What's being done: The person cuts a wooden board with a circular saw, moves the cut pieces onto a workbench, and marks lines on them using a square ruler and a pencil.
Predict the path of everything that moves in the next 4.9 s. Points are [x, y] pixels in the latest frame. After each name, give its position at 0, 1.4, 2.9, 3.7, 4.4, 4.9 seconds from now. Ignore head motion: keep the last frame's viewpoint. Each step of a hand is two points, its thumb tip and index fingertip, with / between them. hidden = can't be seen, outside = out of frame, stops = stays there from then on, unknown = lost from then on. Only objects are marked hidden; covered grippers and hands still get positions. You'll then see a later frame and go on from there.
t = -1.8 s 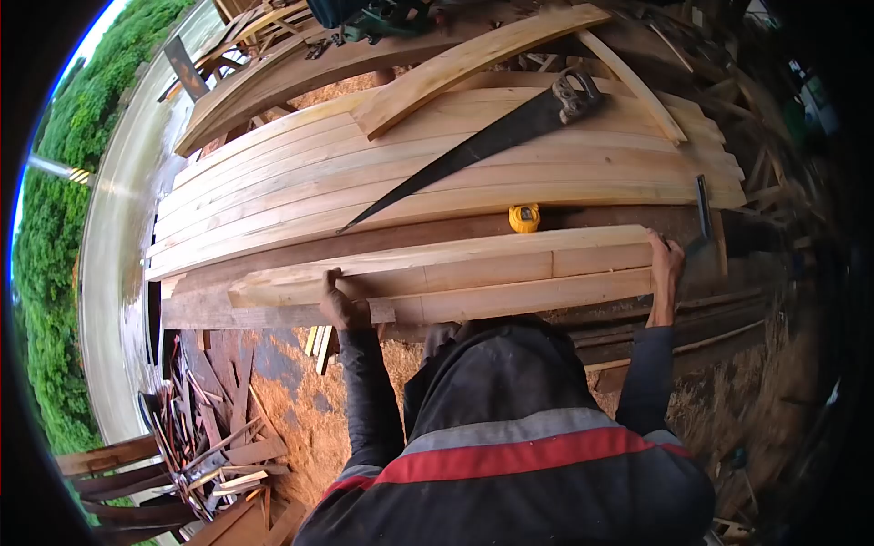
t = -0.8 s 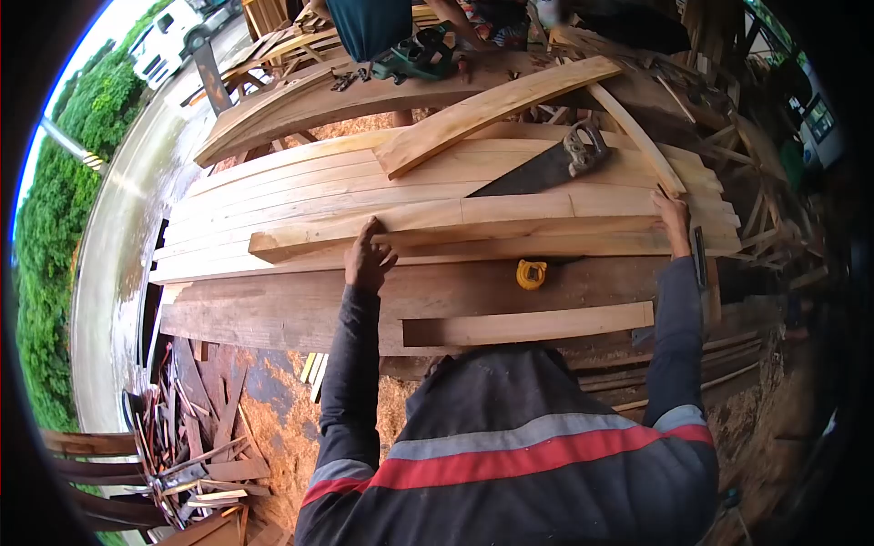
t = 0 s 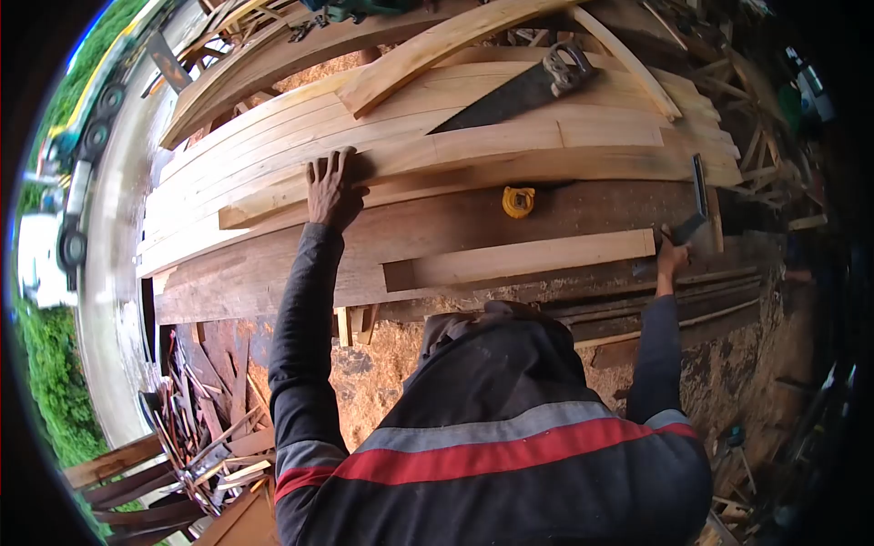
long pale wooden board: [451, 156] [457, 168] [483, 169] stops
short pale wooden board: [526, 258] [526, 258] [523, 259] [524, 238] [530, 253] [530, 251]
metal square ruler: [688, 229] [690, 269] [610, 360] [604, 369] [623, 355] [692, 275]
left hand: [366, 188]/[355, 149] [400, 210]/[403, 152] [420, 284]/[387, 243] [374, 239]/[385, 227] [398, 257]/[395, 240] [409, 193]/[393, 168]
right hand: [663, 224]/[685, 236] [696, 288]/[698, 278] [616, 367]/[613, 367] [606, 378]/[603, 378] [611, 374]/[608, 377] [646, 319]/[669, 302]

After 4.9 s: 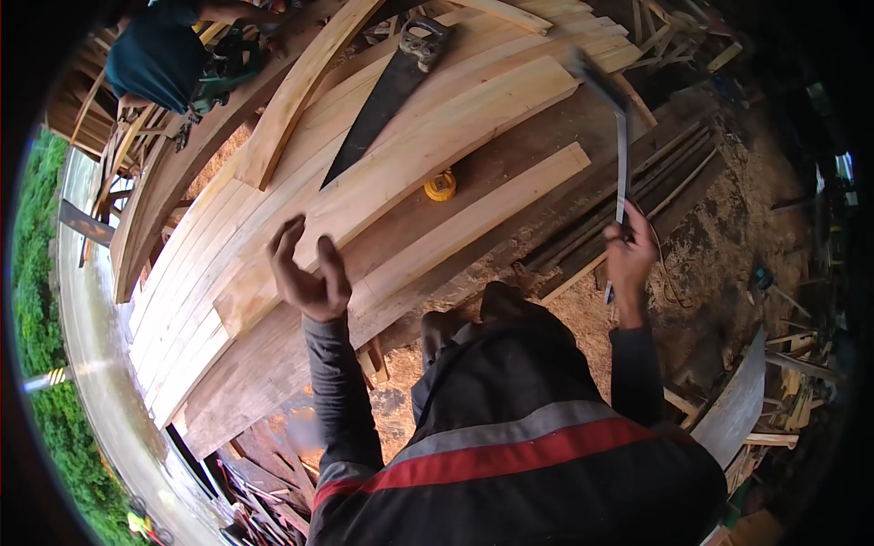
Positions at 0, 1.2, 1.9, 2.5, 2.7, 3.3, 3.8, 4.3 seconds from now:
long pale wooden board: [389, 173] [389, 173] [380, 172] [355, 151] [353, 146] [360, 140] stops
metal square ruler: [623, 161] [385, 185] [394, 153] [609, 121] [656, 174] [687, 201] [679, 206] [672, 206]
thin pencil: hidden [430, 266] [425, 182] hidden hidden hidden hidden hidden
left hand: [322, 235]/[298, 222] [318, 170]/[306, 180] [360, 248]/[329, 205] [307, 208]/[308, 176] [303, 207]/[306, 175] [303, 206]/[303, 181] stops
right hand: [612, 225]/[624, 197] [412, 262]/[413, 240] [401, 205]/[414, 172] [585, 180]/[597, 162] [625, 223]/[634, 211] [657, 240]/[663, 232] [647, 243]/[659, 231] [641, 243]/[656, 233]

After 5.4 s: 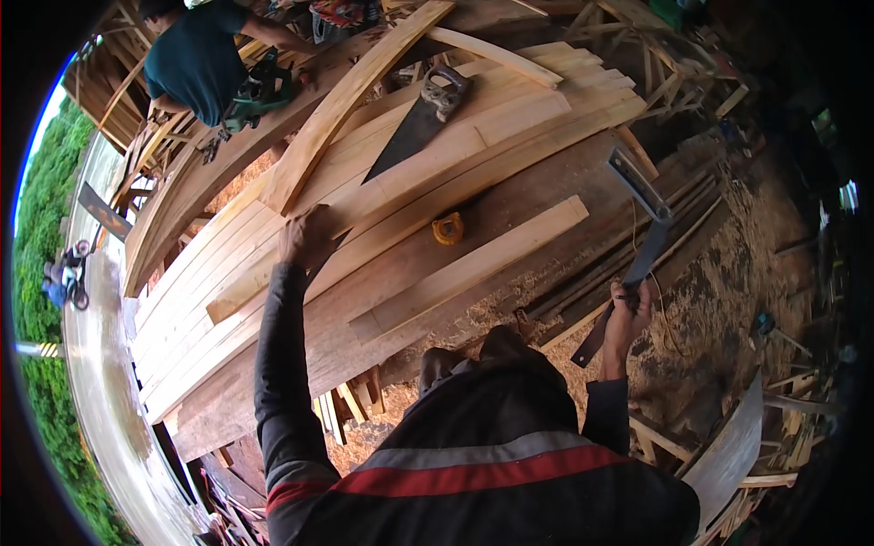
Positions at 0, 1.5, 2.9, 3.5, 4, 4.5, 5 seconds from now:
long pale wooden board: [385, 192] [380, 186] [393, 194] [402, 207] [404, 215] [420, 212] [420, 212]
short pale wooden board: [472, 269] [472, 269] [472, 269] [472, 269] [470, 267] [460, 259] [455, 249]
metal square ruler: [649, 251] [646, 244] [618, 203] [625, 187] stops
thin pencil: hidden hidden hidden hidden [604, 194] [584, 188] [562, 183]
left hand: [329, 237]/[327, 213] [326, 233]/[329, 212] [337, 235]/[334, 209] [340, 258]/[343, 221] [347, 278]/[341, 236] [331, 312]/[321, 302] [362, 292]/[358, 284]
right hand: [620, 284]/[632, 273] [620, 275]/[638, 264] [598, 211]/[610, 211] [602, 184]/[596, 184] [598, 176]/[579, 186] [590, 160]/[569, 169] [552, 172]/[554, 178]

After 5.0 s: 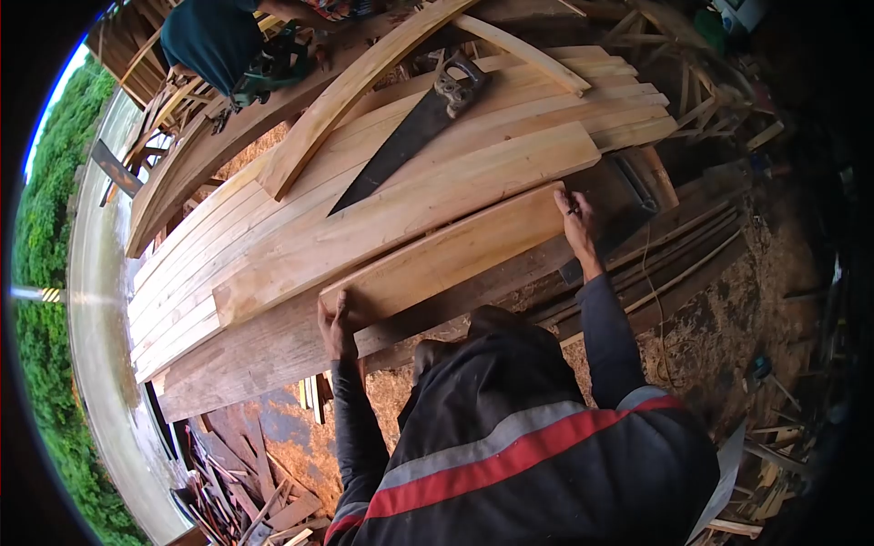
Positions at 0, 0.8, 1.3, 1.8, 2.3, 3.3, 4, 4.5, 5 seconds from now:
short pale wooden board: [448, 255] [497, 231] [504, 238] [499, 233] [497, 220] [489, 197] stops
thin pencil: [571, 202] [611, 173] [617, 181] [613, 173] [607, 167] [596, 141] hidden hidden [596, 135]
left hand: [341, 292]/[340, 283] [379, 279]/[375, 260] [404, 287]/[409, 263] [427, 283]/[429, 254] [444, 263]/[440, 241] [443, 242]/[444, 230] [444, 231]/[445, 228] [475, 247]/[449, 241] [434, 249]/[427, 249]
right hand: [561, 189]/[563, 195] [603, 168]/[606, 159] [601, 168]/[602, 162] [597, 161]/[596, 153] [594, 155]/[593, 147] [585, 127]/[580, 124] stops

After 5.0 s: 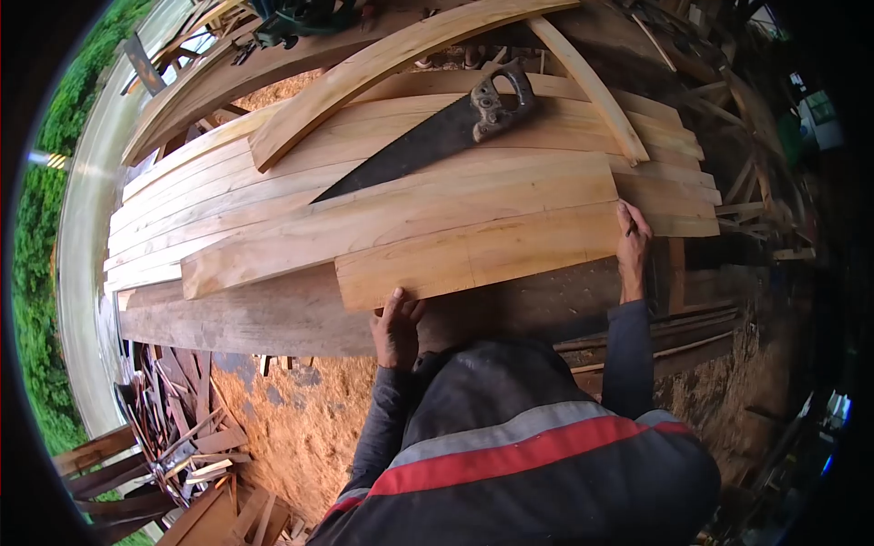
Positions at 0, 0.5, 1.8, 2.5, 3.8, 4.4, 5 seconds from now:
thin pencil: [630, 222] [628, 228] hidden [527, 216] [533, 215] [629, 198] [634, 192]
right hand: [621, 205]/[618, 200] [615, 209]/[617, 199] [646, 177]/[637, 172] [481, 221]/[478, 219] [482, 227]/[478, 226] [594, 200]/[591, 200] [590, 202]/[591, 205]

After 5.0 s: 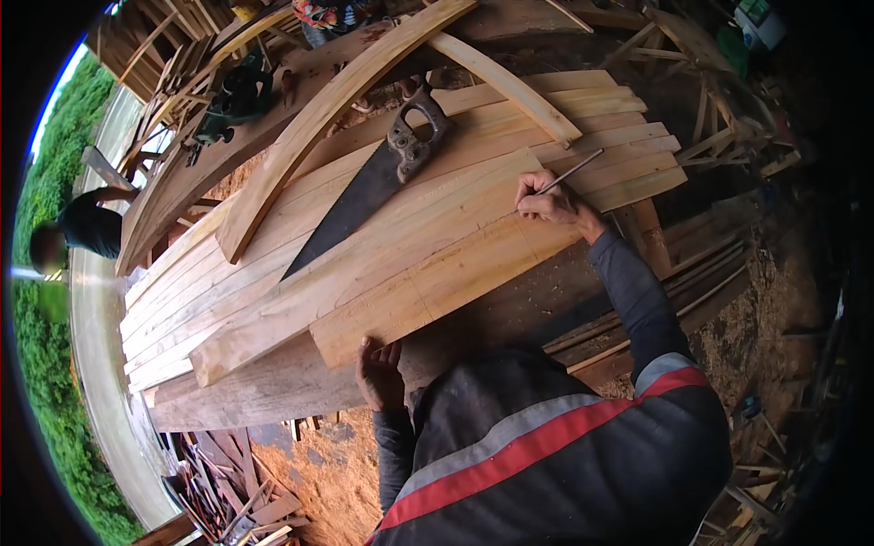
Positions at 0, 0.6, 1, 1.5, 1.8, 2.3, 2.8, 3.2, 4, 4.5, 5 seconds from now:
long pale wooden board: [374, 251] [374, 251] [374, 251] [374, 251] [374, 251] [344, 271] [340, 270] [343, 278] [351, 279] stops
short pale wooden board: [445, 280] [444, 278] [459, 309] [446, 323] [443, 331] [465, 326] stops
metal square ruler: hidden hidden hidden [627, 270] [627, 270] [627, 270] [619, 284] [643, 298] [379, 265] [379, 274] [380, 286]
thin pencil: [563, 177] [561, 176] [628, 272] [547, 337] [542, 356] hidden hidden hidden [383, 362] [402, 382] [473, 348]
left hand: [362, 343]/[372, 335] [362, 346]/[372, 337] [383, 390]/[387, 380] [372, 399]/[384, 396] [360, 415]/[377, 435] [331, 337]/[293, 282] [320, 323]/[298, 275] [312, 329]/[289, 280] [321, 253]/[309, 231] [322, 256]/[308, 237] [317, 265]/[310, 245]
right hand: [519, 205]/[523, 206] [520, 203]/[523, 203] [603, 222]/[588, 214] [526, 301]/[538, 296] [523, 317]/[543, 311] [564, 312]/[580, 320] [583, 309]/[581, 317] [627, 341]/[632, 341] [394, 326]/[410, 336] [410, 347]/[430, 358] [434, 304]/[442, 308]

